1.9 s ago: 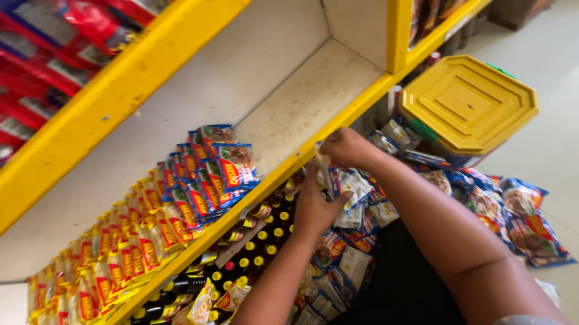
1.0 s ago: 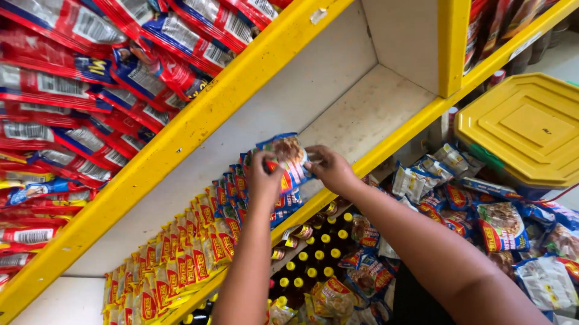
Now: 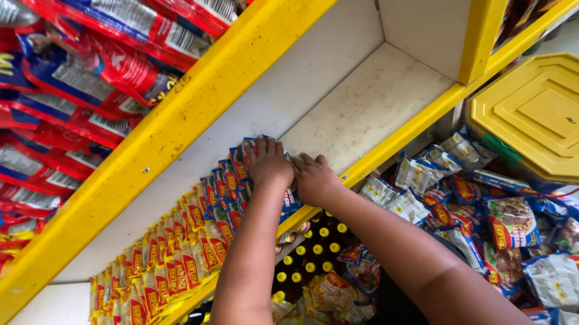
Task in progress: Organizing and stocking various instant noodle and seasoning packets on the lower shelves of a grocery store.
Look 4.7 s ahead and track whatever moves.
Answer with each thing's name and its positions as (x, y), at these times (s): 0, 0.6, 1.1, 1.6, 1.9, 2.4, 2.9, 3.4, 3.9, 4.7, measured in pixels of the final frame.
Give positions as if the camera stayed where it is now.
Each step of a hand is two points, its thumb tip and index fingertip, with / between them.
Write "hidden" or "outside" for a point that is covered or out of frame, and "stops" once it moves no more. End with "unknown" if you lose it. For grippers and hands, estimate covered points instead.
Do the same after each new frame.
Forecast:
blue instant noodle packet: (269, 158) (274, 147) (262, 143) stops
blue instant noodle packet: (512, 222) (512, 222) (502, 210) (431, 181) (305, 155) (281, 166) (287, 168) stops
blue instant noodle packet: hidden hidden hidden hidden hidden hidden hidden (483, 242) (343, 178) (302, 174)
left hand: (285, 160)/(278, 139) (292, 156)/(287, 136) (338, 169)/(323, 154) (332, 197)/(311, 173) (323, 216)/(307, 190) (307, 216)/(290, 193) (327, 212)/(315, 190) (333, 204)/(328, 178) (326, 184)/(334, 174) (314, 168)/(323, 162)
right hand: (295, 181)/(291, 162) (321, 188)/(321, 173) (487, 206)/(520, 193) (433, 188)/(443, 174) (309, 147)/(308, 138) (275, 160)/(280, 141) (303, 195)/(304, 173) (455, 236)/(486, 221) (357, 188)/(368, 160) (318, 204)/(310, 164)

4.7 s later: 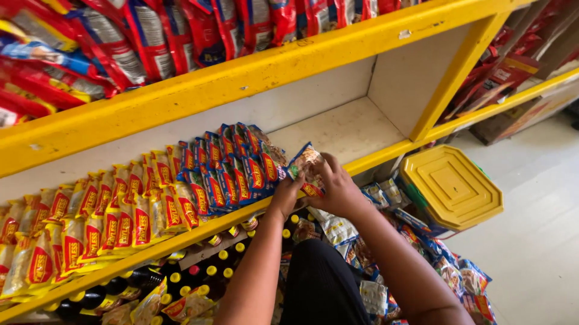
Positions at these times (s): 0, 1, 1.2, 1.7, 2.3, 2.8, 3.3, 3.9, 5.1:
blue instant noodle packet: (308, 169) (262, 130) (264, 127) (267, 134) stops
blue instant noodle packet: hidden hidden hidden hidden (379, 232) (363, 229) (358, 231) (365, 216) (283, 155)
left hand: (301, 173)/(306, 173) (313, 216)/(320, 180) (316, 206)/(317, 165) (313, 214)/(320, 176) (319, 207)/(313, 170) (353, 218)/(344, 201) (335, 215)/(331, 221) (373, 239)/(373, 237) (310, 219)/(308, 206)
right hand: (308, 199)/(315, 163) (260, 134)/(270, 123) (264, 132)/(273, 124) (349, 206)/(349, 187) (372, 241)/(386, 236) (372, 221)/(371, 212) (388, 206)/(379, 209) (381, 216)/(361, 218) (286, 134)/(285, 126)

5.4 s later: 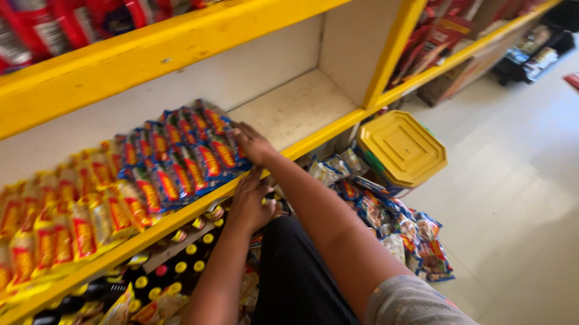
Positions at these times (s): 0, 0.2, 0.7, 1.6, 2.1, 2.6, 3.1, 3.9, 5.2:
blue instant noodle packet: hidden hidden hidden (364, 233) (339, 204) (319, 192) (300, 138) (214, 108) (212, 117)
left hand: (273, 202)/(271, 190) (272, 201)/(270, 190) (270, 197)/(270, 191) (272, 199)/(272, 194) (290, 203)/(285, 190) (307, 211)/(300, 209) (267, 189)/(270, 164) (271, 191)/(266, 169) (274, 189)/(271, 183)
right hand: (236, 133)/(233, 123) (236, 130)/(240, 117) (298, 187)/(294, 167) (353, 245)/(372, 231) (340, 206)/(353, 181) (326, 184)/(329, 182) (307, 131)/(311, 126) (224, 103)/(227, 103) (335, 174)/(335, 176)

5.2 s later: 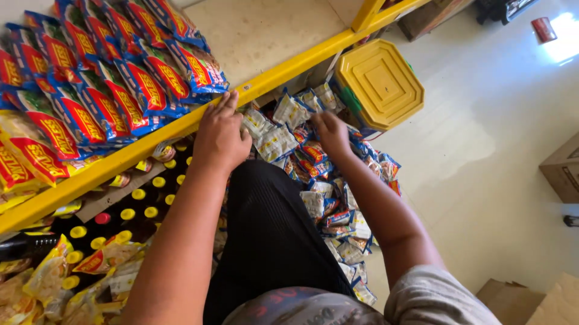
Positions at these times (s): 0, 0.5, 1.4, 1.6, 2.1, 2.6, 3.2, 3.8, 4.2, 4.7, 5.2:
blue instant noodle packet: hidden (308, 152) (260, 59) (216, 30) (185, 47) (192, 53) (189, 46) stops
blue instant noodle packet: hidden hidden hidden hidden hidden hidden (309, 161) (301, 155) (283, 94) outside outside
left hand: (244, 130)/(240, 121) (244, 128)/(238, 125) (239, 125)/(234, 119) (237, 125)/(231, 107) (235, 127)/(233, 111) (237, 130)/(232, 105) (240, 126)/(234, 127) (237, 121)/(233, 125) (238, 119)/(232, 116) (263, 113)/(256, 93) (296, 143)/(293, 139)
right hand: (315, 117)/(314, 118) (294, 159)/(313, 142) (288, 63)/(278, 43) (225, 28)/(226, 11) (203, 27)/(195, 26) (204, 34)/(200, 27) (305, 112)/(298, 115) (287, 155)/(311, 142) (300, 101)/(290, 82) outside (271, 61)/(267, 56)

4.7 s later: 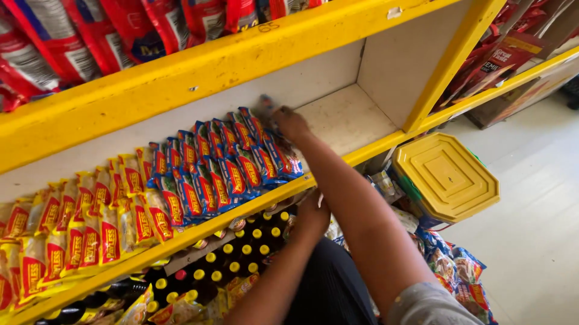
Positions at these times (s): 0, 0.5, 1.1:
blue instant noodle packet: (268, 112) (276, 124) (276, 124)
blue instant noodle packet: hidden (356, 226) (344, 216)
left hand: (332, 198)/(326, 182) (363, 225)/(360, 222) (357, 210)/(355, 204)
right hand: (271, 119)/(276, 111) (339, 159)/(335, 154) (351, 212)/(355, 210)

